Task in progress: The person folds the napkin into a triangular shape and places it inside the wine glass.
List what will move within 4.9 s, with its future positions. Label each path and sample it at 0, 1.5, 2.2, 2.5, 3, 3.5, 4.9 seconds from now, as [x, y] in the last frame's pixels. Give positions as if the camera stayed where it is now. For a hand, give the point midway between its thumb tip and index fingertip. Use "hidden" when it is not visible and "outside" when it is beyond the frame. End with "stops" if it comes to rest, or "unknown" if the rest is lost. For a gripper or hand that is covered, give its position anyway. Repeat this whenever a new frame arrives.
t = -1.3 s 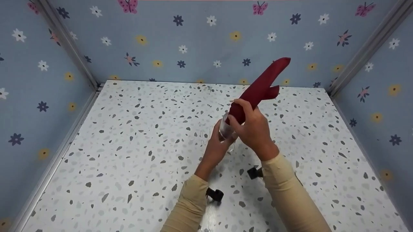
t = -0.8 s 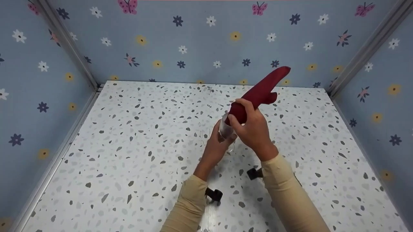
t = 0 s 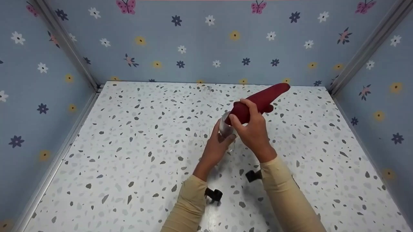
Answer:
right hand: [232, 105] [233, 109] [234, 114] stops

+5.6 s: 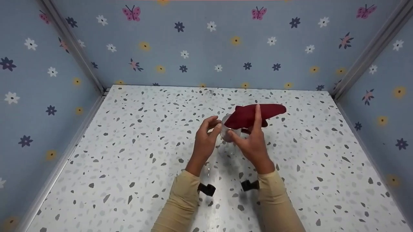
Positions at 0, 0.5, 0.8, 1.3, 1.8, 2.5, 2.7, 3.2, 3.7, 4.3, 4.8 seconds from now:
dark red cloth napkin: [250, 115] [250, 116] [249, 116] [249, 116] [248, 116] [248, 115] [248, 115] [248, 113] [247, 112] [245, 110] [243, 111]
left hand: [215, 117] [219, 117] [223, 117] [230, 116] [238, 113] [239, 112] [238, 112] [236, 111] [233, 109] [230, 107] [228, 107]

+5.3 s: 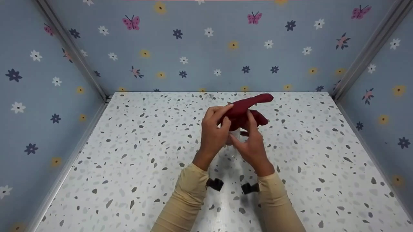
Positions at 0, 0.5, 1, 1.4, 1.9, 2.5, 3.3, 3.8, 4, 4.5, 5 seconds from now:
dark red cloth napkin: [240, 113] [240, 115] [240, 116] [239, 117] [235, 120] [233, 121] [230, 122] [227, 122] [226, 122] [225, 123] [222, 125]
left hand: [225, 108] [227, 111] [227, 109] [224, 108] [220, 106] [215, 106] [215, 109] [209, 106] [208, 105] [208, 107] [207, 116]

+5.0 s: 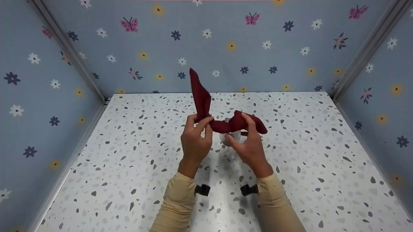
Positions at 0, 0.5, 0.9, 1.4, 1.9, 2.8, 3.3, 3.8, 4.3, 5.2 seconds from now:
left hand: [206, 118] [205, 119] [205, 121] [206, 125] [207, 127] [205, 131] [202, 131] [202, 134] [212, 136] [222, 134]

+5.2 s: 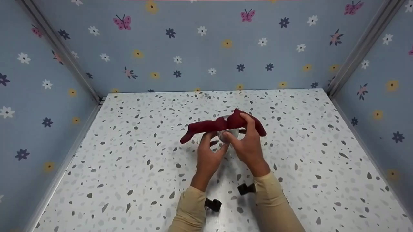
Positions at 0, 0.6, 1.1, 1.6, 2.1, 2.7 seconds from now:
right hand: [227, 121] [228, 121] [229, 120] [239, 115] [241, 117] [241, 118]

